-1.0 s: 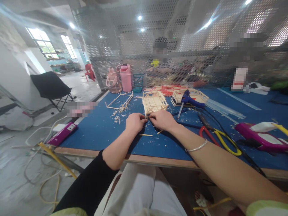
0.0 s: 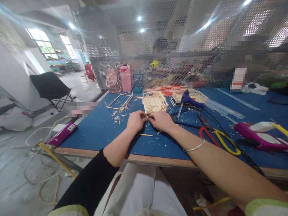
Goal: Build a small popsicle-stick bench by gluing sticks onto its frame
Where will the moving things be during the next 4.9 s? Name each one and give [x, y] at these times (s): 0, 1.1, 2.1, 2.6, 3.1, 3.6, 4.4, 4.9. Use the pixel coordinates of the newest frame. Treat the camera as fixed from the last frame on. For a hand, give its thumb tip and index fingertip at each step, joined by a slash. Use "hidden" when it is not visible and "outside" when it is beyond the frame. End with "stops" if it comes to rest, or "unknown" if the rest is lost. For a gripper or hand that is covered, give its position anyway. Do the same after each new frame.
popsicle-stick bench: [155, 104] [153, 101] [148, 99] [148, 100] [148, 100] [148, 101] [148, 102] [157, 96]
short wooden stick: hidden [147, 113] [142, 110] [143, 112] [143, 111] hidden hidden hidden
left hand: [146, 120]/[146, 118] [151, 116]/[147, 113] [146, 113]/[142, 110] [144, 109]/[143, 110] [148, 113]/[144, 110] [147, 112]/[143, 112] [153, 118]/[152, 116] [155, 115]/[153, 108]
right hand: [149, 118]/[149, 120] [155, 107]/[152, 107] [145, 115]/[142, 110] [145, 115]/[141, 110] stops

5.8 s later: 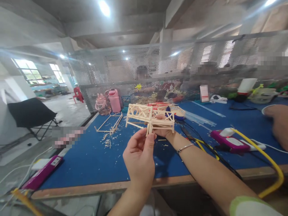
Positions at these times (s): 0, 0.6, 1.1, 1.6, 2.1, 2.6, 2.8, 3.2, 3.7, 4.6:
popsicle-stick bench: [150, 119] [146, 122] [146, 123] [142, 129] [138, 127] [136, 125] [138, 123] [139, 122] [139, 121] [144, 119]
left hand: [154, 133]/[145, 127] [135, 133]/[132, 128] [115, 132]/[125, 129] [124, 136]/[123, 140] [117, 144]/[112, 147] [103, 153]/[94, 148] [134, 144]/[132, 140] [142, 135]/[138, 138] [136, 133]/[133, 127] [138, 127]/[137, 124]
right hand: [155, 117]/[149, 117] [152, 118]/[149, 118] [152, 119]/[148, 119] [149, 120]/[145, 120] unknown

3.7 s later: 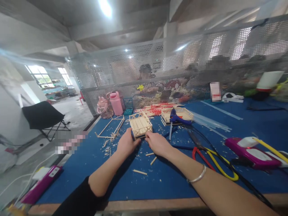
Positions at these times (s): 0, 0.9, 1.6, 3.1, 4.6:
popsicle-stick bench: [140, 125] [146, 124] [149, 124] [147, 124] [145, 126]
left hand: [138, 140]/[135, 132] [140, 134]/[139, 130] [140, 137]/[140, 127] [142, 134]/[135, 126] [144, 142]/[139, 135]
right hand: [146, 139]/[145, 141] [140, 145]/[140, 147] [141, 135]/[141, 131] [141, 138]/[137, 135] [138, 134]/[141, 135]

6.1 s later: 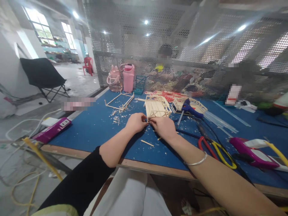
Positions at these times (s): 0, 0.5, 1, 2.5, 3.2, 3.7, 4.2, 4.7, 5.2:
popsicle-stick bench: [158, 108] [160, 110] [162, 103] [156, 99] [155, 99] [154, 98] [153, 98] [149, 94] [150, 95]
blue hot glue gun: [190, 109] [190, 108] [186, 106] [170, 113] [170, 112] [171, 113] [172, 114] [188, 102] [187, 103]
left hand: [147, 124]/[146, 120] [144, 120]/[147, 115] [162, 114]/[157, 112] [150, 104]/[149, 107] [149, 104]/[148, 107] [150, 103]/[147, 108] [149, 102]/[147, 107] [148, 99]/[147, 103] unknown
right hand: [151, 122]/[149, 122] [193, 102]/[191, 105] [188, 112]/[186, 109] [170, 117]/[175, 130] [170, 117]/[177, 130] [171, 119]/[178, 131] [172, 120]/[173, 129] [188, 105]/[190, 100] [164, 136]/[161, 138]

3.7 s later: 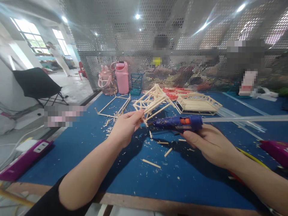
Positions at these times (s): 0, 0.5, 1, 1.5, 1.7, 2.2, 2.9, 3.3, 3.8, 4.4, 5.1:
popsicle-stick bench: [154, 103] [153, 102] [146, 97] [148, 98] [149, 98] [146, 97] [141, 99] [143, 100] stops
blue hot glue gun: [181, 124] [182, 125] [197, 100] [198, 104] stops
short wooden stick: [168, 152] [168, 152] [168, 152] [167, 151] [164, 149] [158, 126] [151, 121] [150, 117] [149, 118] [150, 118] [149, 116]
left hand: [149, 110]/[146, 116] [148, 109]/[145, 115] [146, 105]/[145, 109] unknown
right hand: [182, 131]/[192, 147] [183, 133]/[185, 143] [198, 103]/[199, 96] [173, 150]/[169, 152] [167, 142]/[167, 148] [159, 127]/[157, 130] [157, 121]/[155, 125] [156, 117]/[154, 120] [157, 120]/[153, 122] [158, 119]/[153, 120] [156, 119]/[150, 118]

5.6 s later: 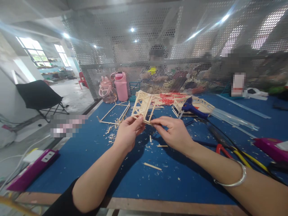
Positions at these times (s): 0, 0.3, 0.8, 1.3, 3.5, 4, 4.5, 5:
popsicle-stick bench: [144, 107] [142, 106] [140, 106] [144, 110] [163, 112] [154, 112] [150, 114] [149, 114]
short wooden stick: [148, 122] [149, 121] [149, 122] [151, 129] [168, 130] [161, 131] [158, 135] [156, 135]
left hand: [147, 116]/[143, 117] [144, 114]/[141, 115] [146, 117]/[145, 117] [152, 120]/[153, 121] [137, 113]/[137, 110] [155, 132]/[149, 118] [152, 135]/[147, 129] [155, 135]/[149, 127]
right hand: [154, 124]/[147, 125] [165, 117]/[159, 113] [161, 119]/[156, 119] [162, 122]/[158, 121] [166, 107]/[162, 102] [169, 120]/[164, 110] [161, 139]/[159, 133] [159, 135]/[159, 137]

